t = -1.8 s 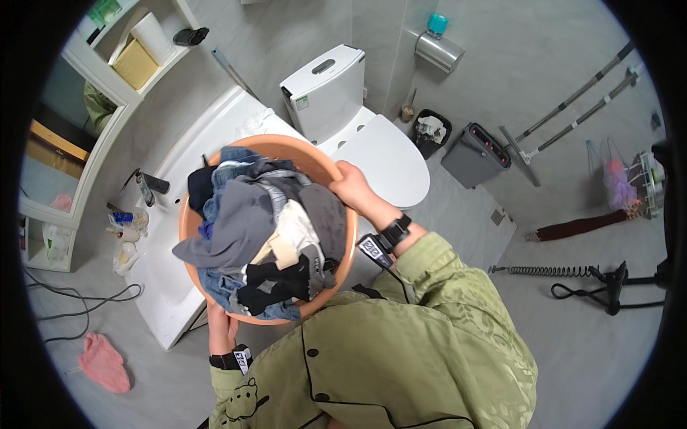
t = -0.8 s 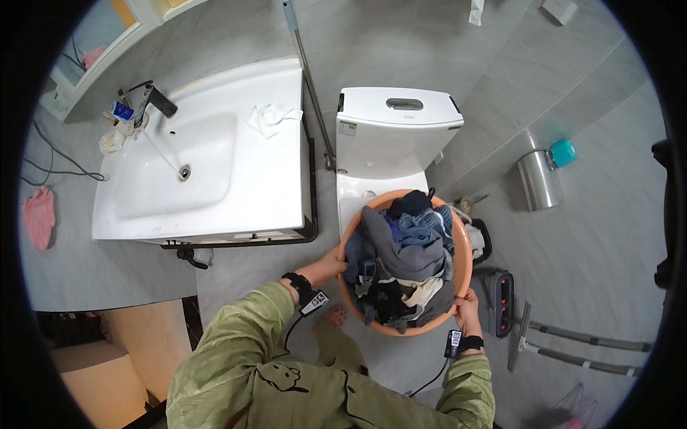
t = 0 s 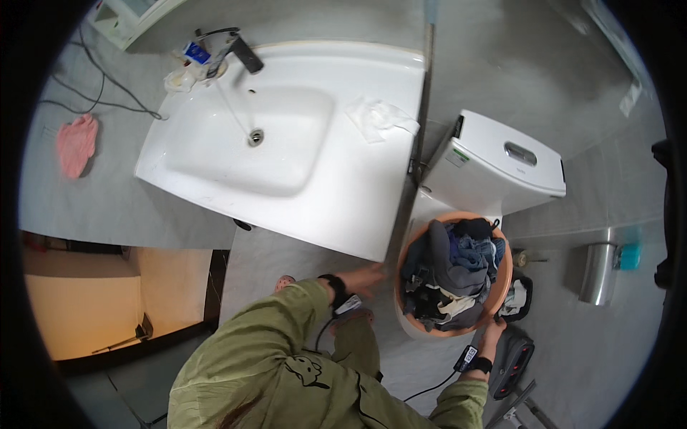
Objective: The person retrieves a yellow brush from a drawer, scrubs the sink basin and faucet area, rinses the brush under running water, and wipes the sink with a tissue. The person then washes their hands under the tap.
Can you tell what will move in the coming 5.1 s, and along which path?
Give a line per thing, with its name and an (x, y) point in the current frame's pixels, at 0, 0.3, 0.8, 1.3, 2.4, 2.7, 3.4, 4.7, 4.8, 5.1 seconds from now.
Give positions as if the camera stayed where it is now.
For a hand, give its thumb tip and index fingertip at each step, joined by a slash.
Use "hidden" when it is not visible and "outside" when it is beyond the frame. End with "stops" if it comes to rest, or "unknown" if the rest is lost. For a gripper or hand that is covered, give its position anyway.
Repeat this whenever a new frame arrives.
orange basin of clothes: (453, 275) (375, 282) stops
white cabinet door: (199, 194) (199, 194) (199, 194) (199, 194) (199, 194) (199, 194) (197, 196) (194, 210) stops
dark metal faucet lever: (220, 31) (220, 31) (220, 31) (220, 31) (205, 51) (209, 53) stops
left hand: (386, 276)/(383, 265) (222, 265)/(237, 263) (123, 165)/(130, 169) (122, 166)/(129, 168) (135, 212)/(140, 208) (138, 225)/(143, 221) (185, 213)/(190, 206) (178, 243)/(181, 237) stops
right hand: (490, 318)/(499, 316) (436, 243)/(440, 232) (199, 114)/(204, 119) (195, 91)/(191, 96) (170, 83)/(165, 67) (171, 89)/(164, 73) (168, 148)/(163, 135) (167, 203)/(173, 201) (166, 205)/(171, 202) (156, 225)/(151, 214)

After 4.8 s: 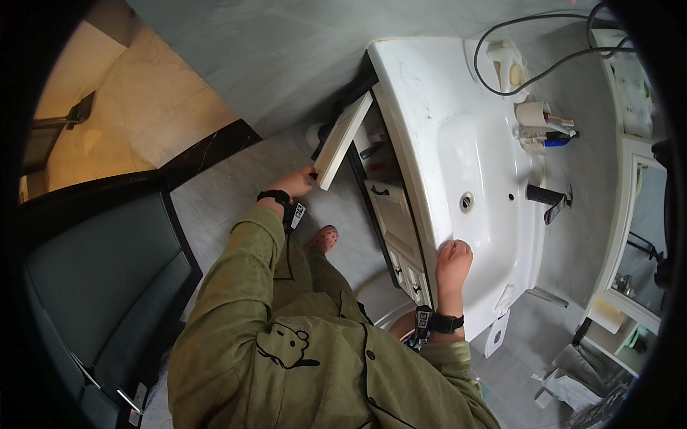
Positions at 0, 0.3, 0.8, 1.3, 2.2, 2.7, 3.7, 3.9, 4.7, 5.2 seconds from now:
white cabinet door: (342, 139) (343, 137) (350, 128) (358, 122) (424, 144) hidden hidden hidden (509, 100) (509, 100)
yellow and red scrub brush: hidden hidden hidden hidden (515, 236) (600, 201) (545, 208) (542, 201) (437, 30) (503, 160)
dark metal faucet lever: (569, 196) (569, 196) (569, 196) (569, 196) (569, 196) (580, 194) (583, 182) stops
left hand: (309, 185)/(313, 173) (303, 181)/(311, 169) (316, 176)/(316, 162) (321, 171)/(323, 161) (394, 204)/(391, 190) (386, 160)/(383, 150) (220, 130)/(227, 135) (195, 146)/(202, 151) (144, 144)/(152, 147) (173, 99)/(180, 104)
right hand: (449, 243)/(452, 242) (413, 242)/(422, 221) (364, 159)/(376, 160) (365, 154)/(371, 152) (515, 255)/(511, 259) (596, 202)/(591, 200) (542, 212)/(539, 210) (540, 205)/(536, 201) (427, 47)/(439, 32) (488, 164)/(500, 161)

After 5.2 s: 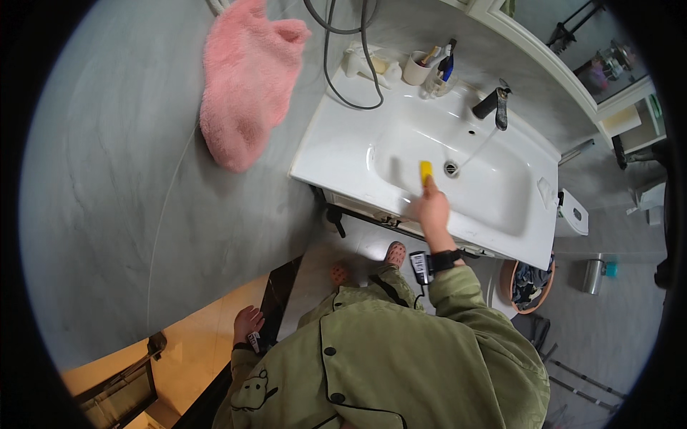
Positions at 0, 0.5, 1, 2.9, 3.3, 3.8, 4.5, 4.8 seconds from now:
yellow and red scrub brush: (427, 177) (395, 155) (331, 134) (407, 109) (355, 78) (420, 105) (408, 116) (409, 102)
left hand: (246, 308)/(251, 305) (244, 314)/(249, 312) (246, 319)/(250, 317) (253, 319)/(254, 324) (255, 327)/(258, 331) (263, 318)/(261, 312) (295, 321)/(296, 329) (299, 318)/(298, 328)
right hand: (420, 193)/(427, 177) (393, 168)/(395, 161) (342, 152)/(339, 143) (392, 114)/(400, 107) (351, 96)/(355, 86) (422, 113)/(418, 115) (411, 116)/(412, 121) (414, 104)/(414, 109)

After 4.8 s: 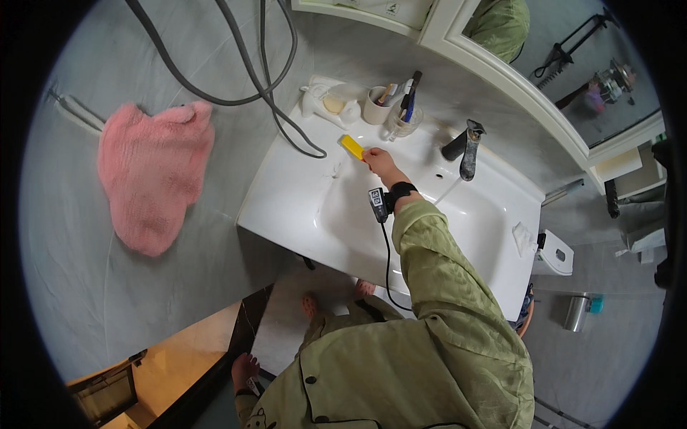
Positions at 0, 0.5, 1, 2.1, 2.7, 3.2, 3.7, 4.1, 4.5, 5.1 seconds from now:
yellow and red scrub brush: (357, 151) (342, 183) (339, 184) (393, 255) (334, 228) (327, 228) (343, 182) (326, 229) (333, 178) (328, 231)
left hand: (244, 355)/(243, 363) (236, 347)/(241, 344) (226, 346)/(231, 343) (223, 324)/(227, 323) (222, 332)/(226, 330) (223, 337)/(229, 334) (225, 342)/(230, 340) (231, 350)/(237, 348) (228, 347)/(233, 344) (231, 332)/(236, 331)
right hand: (361, 154)/(362, 159) (346, 187)/(347, 192) (345, 187)/(347, 189) (390, 250)/(394, 251) (335, 235)/(340, 239) (328, 224)/(334, 228) (344, 182)/(347, 188) (326, 224)/(332, 228) (333, 167)/(333, 173) (329, 240)/(334, 243)

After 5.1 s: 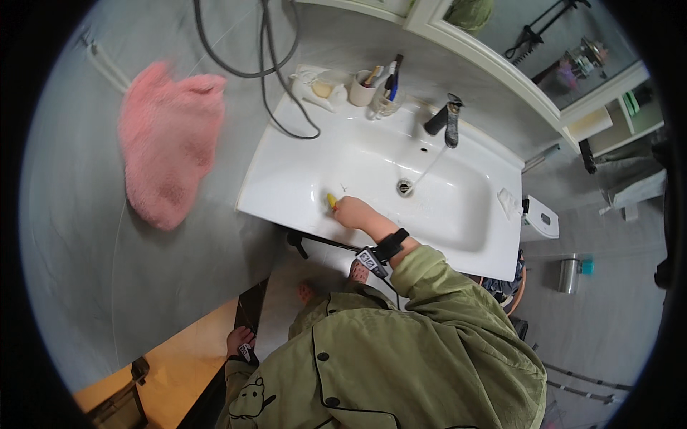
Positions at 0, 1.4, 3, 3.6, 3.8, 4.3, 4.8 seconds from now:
yellow and red scrub brush: (334, 204) (443, 178) (447, 230) (428, 236) (452, 238) (353, 191) (350, 178)
left hand: (239, 327)/(244, 327) (254, 313)/(258, 312) (243, 314)/(246, 314) (246, 309)/(249, 310) (245, 309)/(249, 309) (248, 327)/(253, 326) (248, 320)/(253, 321)
right hand: (336, 212)/(340, 215) (451, 181)/(446, 183) (447, 228)/(451, 234) (429, 229)/(430, 229) (451, 238)/(454, 234) (356, 203)/(357, 206) (352, 186)/(353, 190)

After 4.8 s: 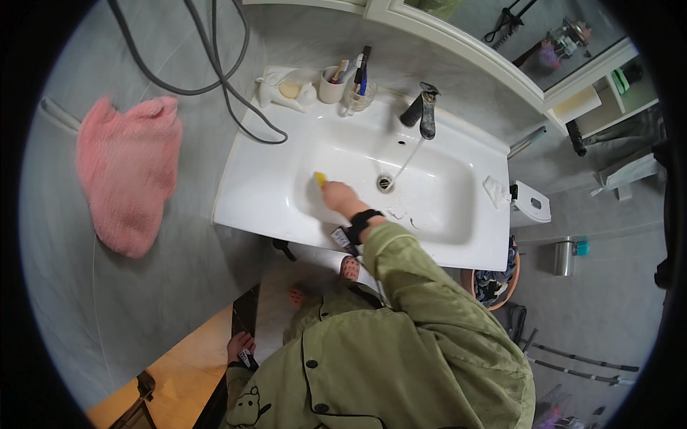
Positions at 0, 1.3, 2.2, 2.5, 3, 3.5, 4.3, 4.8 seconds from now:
yellow and red scrub brush: (323, 182) (425, 210) (426, 205) (438, 219) (460, 237) (454, 233) (474, 245) (475, 255)
left hand: (238, 332)/(243, 332) (247, 302)/(251, 303) (289, 311)/(291, 307) (289, 315)/(291, 313) (310, 306)/(312, 303) (335, 296)/(335, 292) (391, 286)/(392, 282) (461, 257)/(457, 245)
right hand: (325, 191)/(327, 194) (429, 215)/(428, 214) (428, 209)/(428, 211) (444, 221)/(439, 219) (472, 236)/(462, 237) (465, 233)/(457, 234) (487, 246)/(476, 243) (490, 256)/(475, 254)

